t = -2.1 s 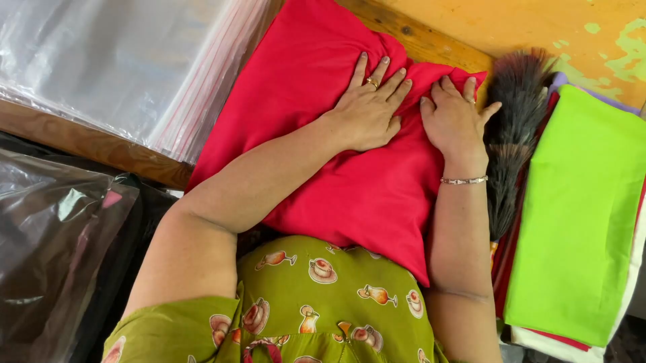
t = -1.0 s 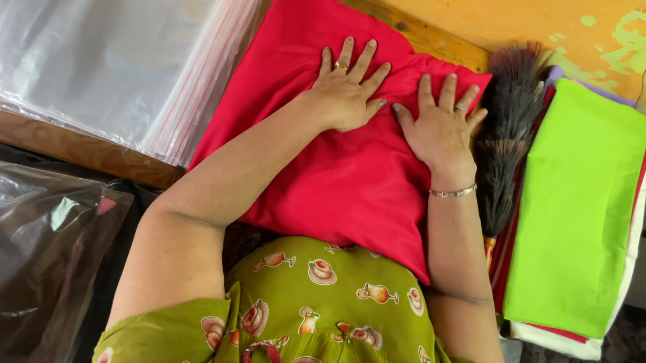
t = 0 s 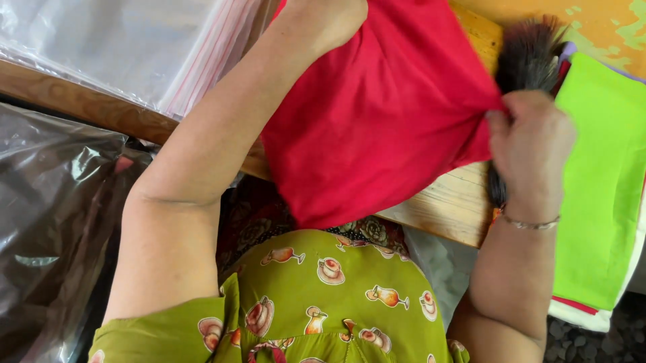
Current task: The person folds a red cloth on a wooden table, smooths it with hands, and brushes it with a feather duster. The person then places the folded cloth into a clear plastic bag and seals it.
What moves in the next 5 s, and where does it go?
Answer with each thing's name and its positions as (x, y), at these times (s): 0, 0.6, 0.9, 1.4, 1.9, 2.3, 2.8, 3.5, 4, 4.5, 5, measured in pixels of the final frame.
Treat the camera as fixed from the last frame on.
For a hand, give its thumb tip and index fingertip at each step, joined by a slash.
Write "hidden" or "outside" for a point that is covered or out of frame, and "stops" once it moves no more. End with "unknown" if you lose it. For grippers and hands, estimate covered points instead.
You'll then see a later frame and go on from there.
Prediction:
red cushion: (378, 96) (402, 122) (402, 123) (400, 117) (358, 83) (375, 88) (380, 86) (384, 77) (390, 83) (391, 93) (397, 95)
left hand: (333, 17)/(330, 9) (395, 116)/(391, 68) (380, 118)/(383, 60) (358, 98)/(357, 94) (380, 110)/(364, 97) (385, 137)/(386, 94) (394, 146)/(385, 94) (417, 137)/(413, 135) (394, 109)/(399, 87) (379, 106)/(384, 81) (394, 117)/(380, 86)
right hand: (493, 113)/(504, 107) (429, 137)/(448, 107) (402, 173)/(410, 142) (461, 152)/(468, 151) (422, 103)/(451, 58) (414, 144)/(419, 123) (450, 130)/(450, 114) (474, 139)/(473, 135) (421, 148)/(449, 119) (386, 144)/(395, 136) (407, 152)/(419, 145)

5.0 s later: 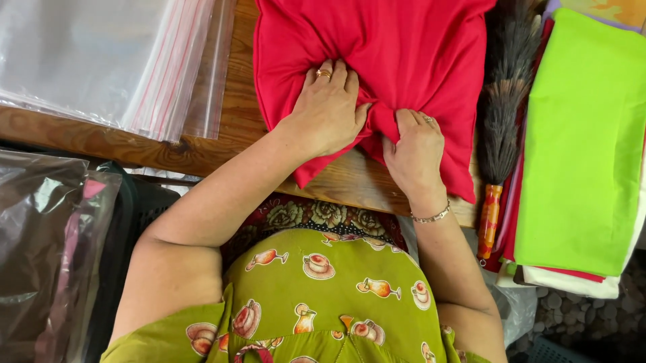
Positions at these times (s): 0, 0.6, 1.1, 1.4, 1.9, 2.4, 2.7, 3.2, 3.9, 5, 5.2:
red cushion: (369, 81) (372, 83) (350, 95) (354, 93) (352, 92) (354, 84) (356, 83) (359, 81) (356, 85) (355, 75) (355, 73)
feather duster: (504, 101) (504, 101) (497, 98) (535, 85) (492, 88) (457, 78) (360, 98) (347, 74) (416, 44) (452, 59) (477, 57)
left hand: (369, 104)/(351, 73) (372, 110)/(352, 82) (352, 122)/(337, 86) (380, 112)/(380, 55) (378, 119)/(376, 60) (376, 119)/(375, 62) (375, 117)/(374, 66) (379, 122)/(378, 72) (371, 44)/outside (369, 45)/outside (373, 43)/outside
right hand: (389, 139)/(399, 130) (427, 123)/(422, 107) (489, 156)/(501, 143) (524, 130)/(536, 119) (493, 127)/(497, 94) (477, 103)/(472, 77) (409, 107)/(393, 84) (400, 86)/(379, 63) (429, 68)/(448, 86) (464, 89)/(483, 108) (479, 83)/(500, 104)

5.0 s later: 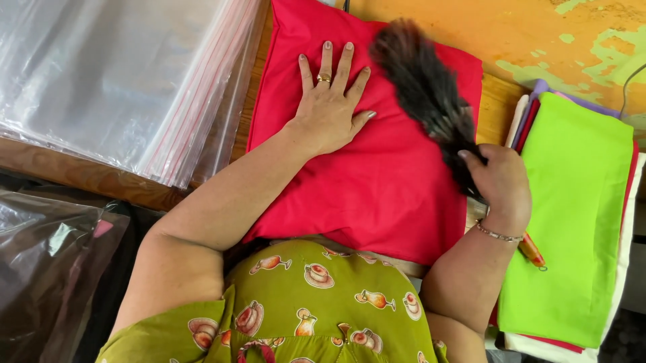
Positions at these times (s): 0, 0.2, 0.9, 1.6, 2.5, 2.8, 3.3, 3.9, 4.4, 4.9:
red cushion: (361, 136) (361, 135) (382, 156) (377, 154) (395, 153) (394, 157) (376, 150) (370, 130) stops
feather duster: (452, 129) (475, 130) (387, 146) (482, 136) (499, 131) (492, 129) (491, 126) (513, 161) (393, 143) (496, 140)
left hand: (376, 112)/(370, 68) (379, 113)/(370, 67) (403, 187)/(398, 141) (370, 132)/(381, 92) (398, 122)/(376, 102) (404, 179)/(369, 150) (398, 163)/(372, 100) (383, 147)/(371, 79) (387, 147)/(375, 74) (383, 162)/(375, 84)
right hand: (462, 154)/(479, 174) (476, 151)/(495, 173) (415, 156)/(411, 137) (494, 152)/(496, 154) (508, 148)/(515, 141) (500, 147)/(506, 135) (506, 147)/(516, 129) (542, 184)/(554, 165) (419, 176)/(413, 142) (499, 180)/(506, 144)

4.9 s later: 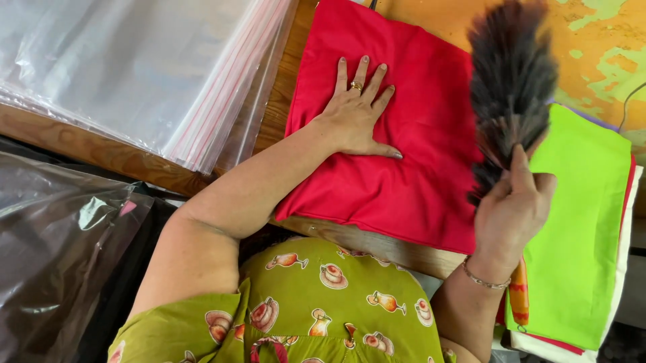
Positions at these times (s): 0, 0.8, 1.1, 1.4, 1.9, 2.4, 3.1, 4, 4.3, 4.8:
red cushion: (389, 129) (386, 127) (388, 129) (387, 127) (397, 124) (396, 129) (380, 155) (376, 150) (371, 147) (368, 147)
feather duster: (510, 143) (509, 148) (440, 150) (490, 152) (445, 157) (449, 158) (427, 220) (420, 176) (500, 179) (477, 167)
left hand: (402, 159)/(395, 85) (393, 164)/(393, 90) (385, 167)/(393, 91) (407, 98)/(387, 37) (408, 163)/(394, 79) (333, 195)/(377, 114) (380, 89)/(357, 67) (380, 145)/(372, 110) (385, 153)/(375, 103) (384, 153)/(375, 105)
right hand: (512, 181)/(519, 147) (518, 174)/(527, 147) (464, 168)/(468, 147) (496, 180)/(504, 153) (456, 185)/(458, 160) (463, 187)/(468, 164) (455, 239)/(444, 217) (443, 200)/(440, 176) (505, 204)/(512, 184) (486, 194)/(488, 172)

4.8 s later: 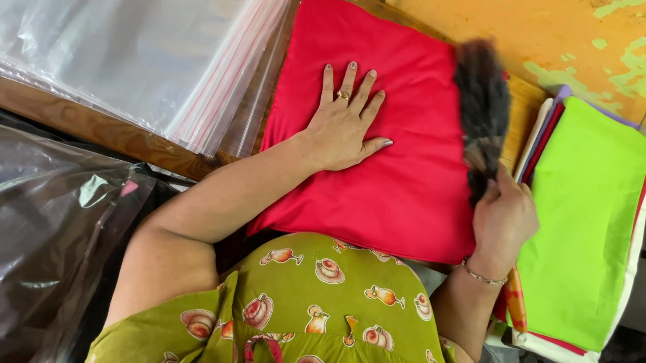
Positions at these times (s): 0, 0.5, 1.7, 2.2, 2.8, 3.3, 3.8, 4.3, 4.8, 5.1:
red cushion: (376, 136) (375, 137) (389, 138) stops
feather duster: (487, 161) (516, 173) (499, 185) (510, 157) (440, 158) (518, 179) (465, 169) (473, 181) (439, 140) (445, 130)
left hand: (392, 143)/(384, 93) (389, 140)/(378, 93) (377, 147)/(372, 139) (398, 186)/(401, 129) (417, 143)/(426, 107) (422, 156)/(428, 104) (417, 154)/(425, 103) (417, 153)/(422, 104) (413, 156)/(407, 118) (414, 154)/(401, 121)
right hand: (495, 189)/(498, 166) (467, 182)/(485, 182) (521, 120)/(537, 88) (507, 183)/(508, 177) (449, 137)/(443, 102) (521, 163)/(521, 150) (469, 189)/(480, 157) (488, 183)/(491, 144) (429, 127)/(419, 95) (423, 107)/(405, 79)

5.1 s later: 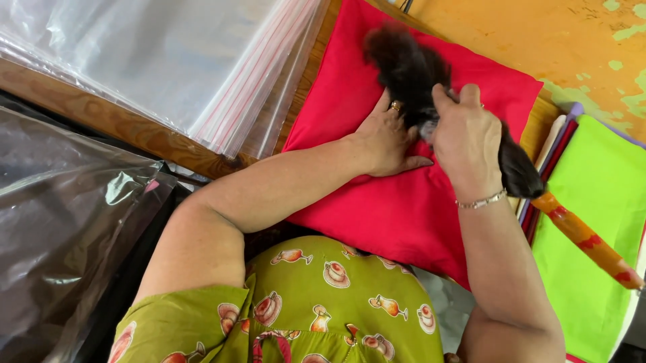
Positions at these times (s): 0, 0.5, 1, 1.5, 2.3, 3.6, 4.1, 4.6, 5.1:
red cushion: (408, 145) (408, 139) (407, 138) (407, 137) (405, 142) (410, 139) (412, 156) (411, 164) (391, 151)
feather duster: (469, 141) (456, 125) (432, 114) (440, 104) (522, 179) (523, 175) (531, 198) stops
left hand: (432, 162)/(419, 129) (435, 163)/(417, 134) (432, 159)/(411, 142) (429, 159)/(423, 124) (440, 156)/(443, 103) (432, 157)/(432, 101) (429, 164)/(426, 140) (474, 160)/(471, 140) (448, 134)/(467, 107)
right hand: (445, 117)/(429, 88) (431, 104)/(418, 76) (408, 96)/(393, 68) (417, 82)/(405, 55) (530, 194)/(548, 169) (535, 150)/(560, 149) (456, 208)/(459, 190) (505, 166)/(508, 171) (452, 142)/(475, 119)

